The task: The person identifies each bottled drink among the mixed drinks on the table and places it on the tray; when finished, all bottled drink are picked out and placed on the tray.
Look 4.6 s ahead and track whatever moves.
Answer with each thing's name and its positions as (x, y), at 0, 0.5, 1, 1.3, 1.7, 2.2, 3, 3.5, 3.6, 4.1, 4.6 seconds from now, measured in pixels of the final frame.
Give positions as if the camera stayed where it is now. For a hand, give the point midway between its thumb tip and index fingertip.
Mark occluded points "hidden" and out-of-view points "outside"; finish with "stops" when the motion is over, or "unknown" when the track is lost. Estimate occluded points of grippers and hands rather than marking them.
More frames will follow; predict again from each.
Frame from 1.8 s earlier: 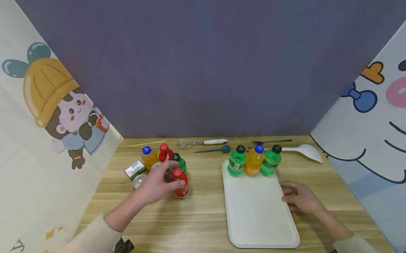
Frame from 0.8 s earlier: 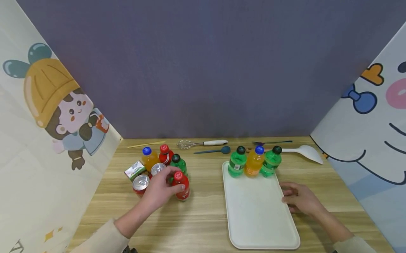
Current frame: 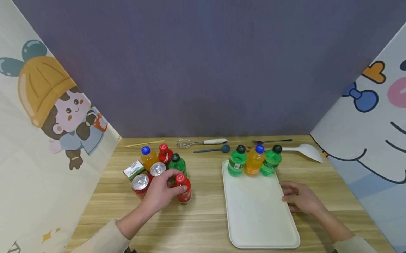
small red bottle with red cap: (183, 189) (184, 189) (192, 184) (199, 181) (216, 177) (238, 176) (265, 177) (273, 178) (274, 178) (277, 180) (279, 180)
left hand: (185, 183) (186, 183) (194, 178) (201, 175) (219, 170) (245, 169) (275, 171) (283, 171) (284, 171) (288, 174) (290, 174)

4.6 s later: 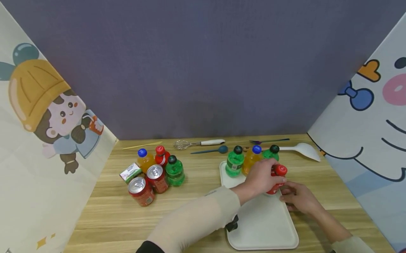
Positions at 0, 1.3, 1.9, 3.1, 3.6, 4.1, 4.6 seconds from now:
left hand: (287, 174) (261, 179) (205, 154) (145, 150) (145, 155) stops

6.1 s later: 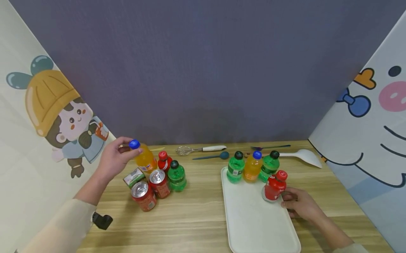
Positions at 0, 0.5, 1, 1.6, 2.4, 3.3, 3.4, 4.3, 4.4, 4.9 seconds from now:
orange soda bottle with blue cap: (145, 157) (146, 154) (160, 156) (192, 168) (235, 183) (256, 191) (257, 192) stops
left hand: (138, 147) (140, 143) (156, 145) (193, 158) (241, 173) (265, 183) (266, 183) (270, 186) (270, 186) (260, 181)

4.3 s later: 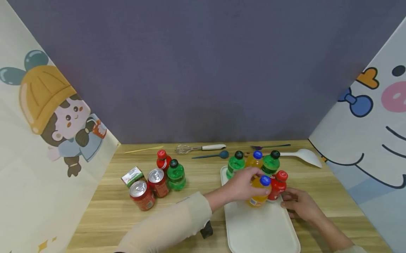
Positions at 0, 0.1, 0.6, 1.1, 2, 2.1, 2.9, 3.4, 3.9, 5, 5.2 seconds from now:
small red bottle with red cap: (164, 161) (164, 161) (164, 161) (164, 161) (164, 161) (164, 161) (164, 161) (164, 160) (164, 160) (158, 156) (157, 154)
left hand: (270, 186) (270, 186) (261, 182) (234, 170) (170, 147) (167, 148) (166, 156) (166, 158) (166, 159) (157, 149) (154, 144)

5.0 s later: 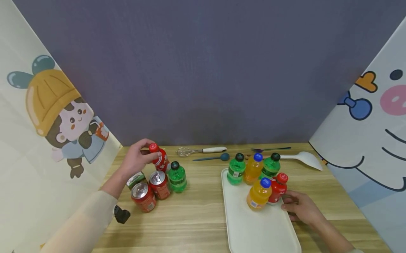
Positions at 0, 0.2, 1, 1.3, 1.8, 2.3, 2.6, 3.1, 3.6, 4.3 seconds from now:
small red bottle with red cap: (159, 157) (158, 156) (158, 146) (164, 141) (186, 149) (212, 168) (225, 177) (236, 189) (242, 193) (242, 193)
left hand: (158, 151) (156, 146) (155, 136) (160, 131) (185, 139) (216, 159) (230, 169) (243, 182) (249, 188) (251, 189)

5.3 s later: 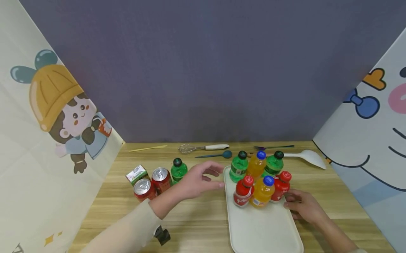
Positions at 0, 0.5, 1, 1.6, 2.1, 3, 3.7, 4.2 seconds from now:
green soda bottle with black cap: (179, 171) (179, 171) (179, 171) (181, 173) (181, 174) (191, 174) (192, 177) (195, 177)
left hand: (226, 178) (194, 165) (182, 160) (182, 165) (182, 166) (194, 167) (196, 169) (198, 169)

